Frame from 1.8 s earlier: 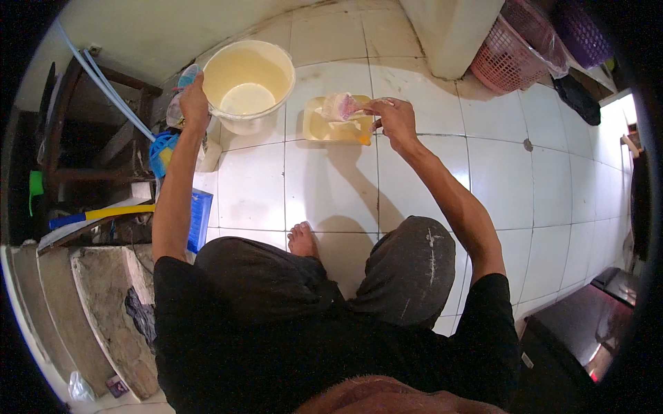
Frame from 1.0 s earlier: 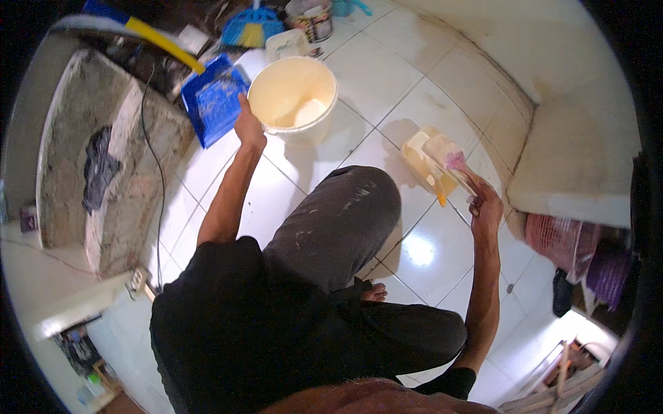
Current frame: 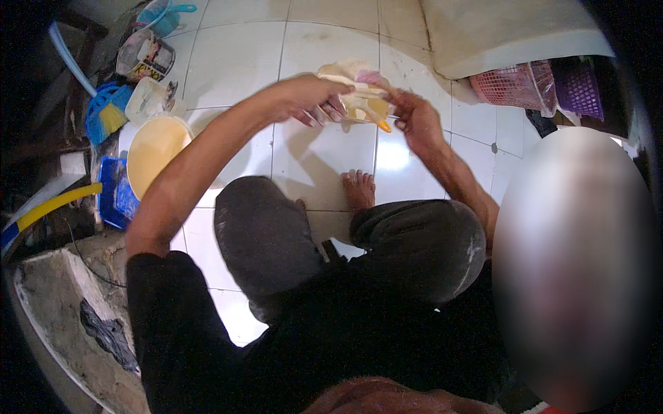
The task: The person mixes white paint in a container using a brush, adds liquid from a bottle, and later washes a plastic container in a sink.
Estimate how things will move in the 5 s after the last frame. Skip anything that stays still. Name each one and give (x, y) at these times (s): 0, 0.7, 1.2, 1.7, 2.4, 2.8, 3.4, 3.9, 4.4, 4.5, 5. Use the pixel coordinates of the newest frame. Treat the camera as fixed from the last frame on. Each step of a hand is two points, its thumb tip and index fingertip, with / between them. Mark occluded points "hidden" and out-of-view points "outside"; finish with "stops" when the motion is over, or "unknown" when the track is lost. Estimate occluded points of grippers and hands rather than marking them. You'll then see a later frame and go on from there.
wide pink paintbrush: (365, 78) (350, 107) (348, 113) (334, 97) (330, 94) (331, 93) (330, 95) (323, 96) (332, 98) (333, 99) (328, 95)
paint-covered stirring stick: (363, 90) (363, 90) (363, 90) (376, 93) (372, 101) (365, 94) (369, 94) (370, 95) (377, 91) (376, 92) (363, 98)
left hand: (352, 91)/(340, 113) (362, 120)/(357, 132) (339, 130)/(337, 136) (324, 110)/(318, 118) (317, 102)/(313, 111) (317, 98)/(315, 108) (314, 100)/(309, 112) (303, 101)/(303, 108) (314, 103)/(305, 111) (317, 103)/(310, 116) (310, 98)/(322, 111)
right hand: (400, 97)/(390, 92) (366, 124)/(365, 129) (395, 113)/(395, 114) (390, 100)/(400, 98) (397, 120)/(408, 127) (390, 112)/(400, 121) (389, 109)/(400, 118) (387, 108)/(398, 114) (391, 105)/(403, 113) (392, 105)/(403, 113) (381, 116)/(391, 125)

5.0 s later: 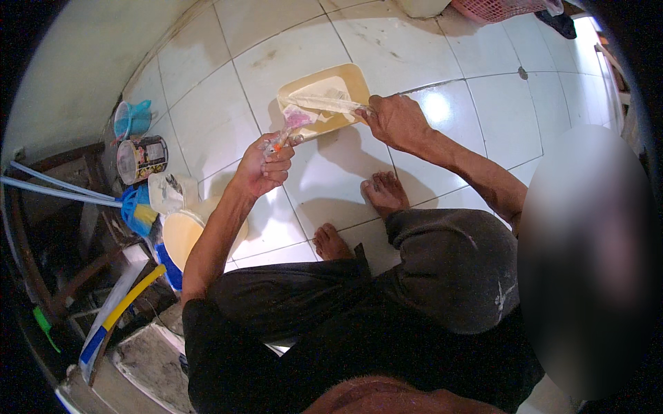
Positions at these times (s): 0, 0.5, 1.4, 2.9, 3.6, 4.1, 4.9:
paint-covered stirring stick: (331, 105) (335, 98) (342, 93) (331, 107) (336, 105) (340, 103) (334, 105)
left hand: (279, 135)/(297, 141) (278, 136)/(298, 144) (274, 135)/(290, 140) (298, 151)/(287, 166) (291, 150)/(284, 162) (291, 148)/(282, 159) (296, 138)/(282, 143)
right hand: (362, 113)/(381, 114) (365, 105)/(384, 108) (371, 99)/(389, 102) (365, 114)/(380, 115) (374, 112)/(392, 114) (368, 111)/(382, 106) (357, 111)/(373, 108)

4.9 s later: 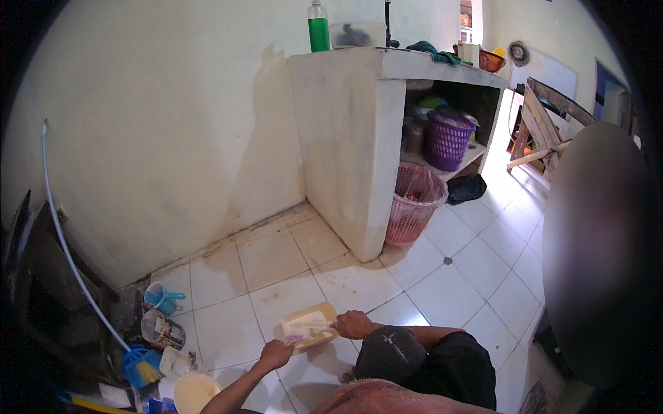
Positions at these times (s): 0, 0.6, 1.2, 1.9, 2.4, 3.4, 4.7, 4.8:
wide pink paintbrush: (293, 338) (293, 339) (291, 338) (297, 336) (290, 332) (294, 335) (264, 329) (243, 328)
left hand: (294, 347)/(283, 352) (292, 349)/(283, 356) (295, 343)/(282, 357) (294, 350)/(285, 360) (281, 339)/(287, 351) (282, 342)/(295, 346) (266, 353)/(260, 359) (246, 352)/(245, 358)
right hand: (333, 327)/(343, 325) (332, 329)/(343, 326) (346, 328)/(351, 325) (339, 326)/(350, 326) (349, 319)/(362, 320) (334, 331)/(344, 334) (344, 321)/(359, 322) (345, 319)/(360, 321)

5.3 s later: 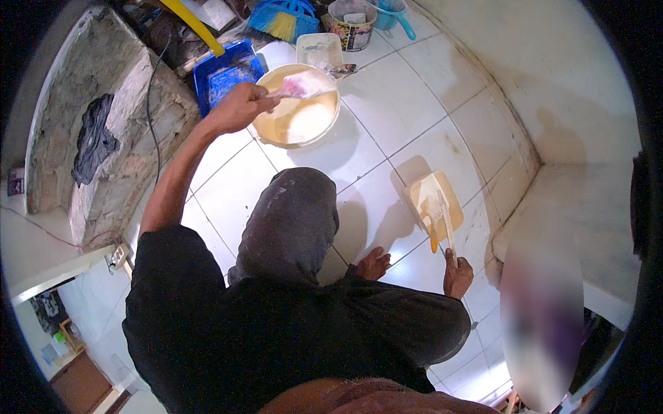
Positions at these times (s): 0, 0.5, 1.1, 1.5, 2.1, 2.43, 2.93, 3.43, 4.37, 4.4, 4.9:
wide pink paintbrush: (295, 87) (294, 116) (291, 121) (291, 119) (287, 118) (287, 114) (277, 105) stops
paint-covered stirring stick: (446, 219) (450, 225) (447, 223) (446, 227) (449, 234) (447, 229) (445, 228) (445, 222) (441, 218) (441, 218) (449, 225)
left hand: (277, 100)/(266, 110) (291, 123)/(276, 120) (290, 127)/(273, 123) (288, 127)/(269, 120) (284, 122)/(266, 115) (280, 119)/(262, 114) (262, 109)/(249, 112) (251, 109)/(241, 116) (254, 109)/(243, 119) (252, 108)/(242, 119) (246, 107)/(239, 119)
right hand: (449, 250)/(452, 268) (450, 254)/(458, 270) (444, 255)/(454, 266) (445, 252)/(455, 260) (446, 254)/(458, 260) (445, 253)/(456, 259) (446, 251)/(456, 257) (446, 245)/(458, 249) (444, 242)/(456, 247) (444, 242)/(456, 246) (448, 245)/(458, 253)

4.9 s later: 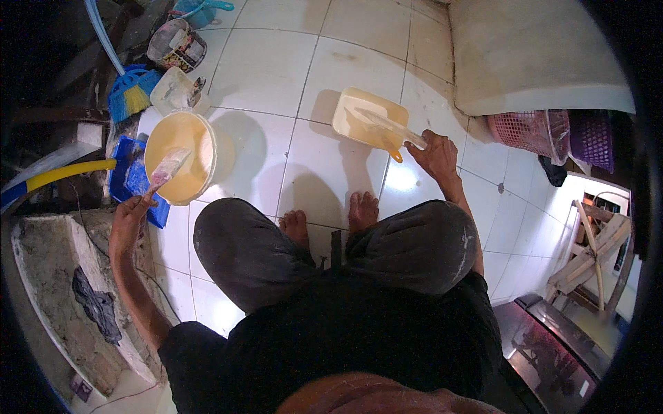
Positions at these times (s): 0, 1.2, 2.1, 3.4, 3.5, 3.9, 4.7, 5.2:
wide pink paintbrush: (164, 173) (125, 194) (182, 96) (176, 112) (174, 114) (123, 142) (182, 70) (285, 69)
paint-covered stirring stick: (396, 127) (186, 150) (203, 153) stops
white square plastic container: (176, 92) (176, 92) (176, 92) (170, 96) (166, 100) (128, 125) (196, 51) (296, 67)
left hand: (147, 196)/(153, 207) (122, 223)/(134, 232) (172, 100)/(158, 113) (152, 139)/(151, 145) (153, 142)/(152, 147) (121, 149)/(123, 145) (176, 84)/(183, 86) (282, 90)/(282, 100)
right hand: (409, 145)/(425, 144) (193, 144)/(194, 129) (431, 130)/(437, 119) (436, 166)/(439, 168) (437, 167)/(440, 169) (429, 164)/(431, 164) (386, 127)/(396, 110) (341, 76)/(343, 49)

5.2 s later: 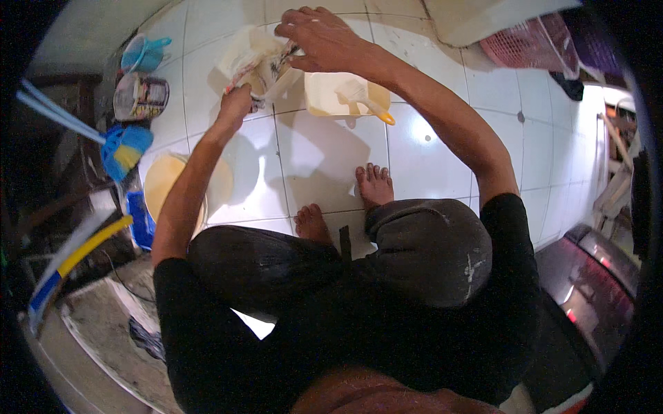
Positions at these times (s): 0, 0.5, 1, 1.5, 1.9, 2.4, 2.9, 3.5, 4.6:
wide pink paintbrush: (247, 70) (268, 80) (252, 84) stops
paint-covered stirring stick: (193, 185) (193, 185) (193, 185) (193, 185) (165, 191) (119, 153) (342, 72) (379, 81) (398, 102)
white square plastic container: (256, 64) (272, 68) (260, 75) stops
yellow-handled paintbrush: (371, 106) (371, 106) (371, 106) (375, 90) (365, 81) (371, 82) (367, 75) (370, 74) (335, 67)
left hand: (252, 91)/(257, 100) (283, 90)/(285, 97) (177, 179)/(168, 188) (200, 197)/(194, 177) (173, 197)/(167, 185) (99, 163)/(93, 145) (345, 86)/(338, 75) (357, 88)/(358, 72) (331, 62)/(320, 55)
right hand: (294, 58)/(284, 30) (337, 67)/(332, 32) (390, 113)/(405, 94) (387, 99)/(392, 88) (367, 89)/(369, 73) (371, 87)/(376, 72) (367, 85)/(369, 74) (368, 85)/(371, 77) (418, 107)/(414, 104)

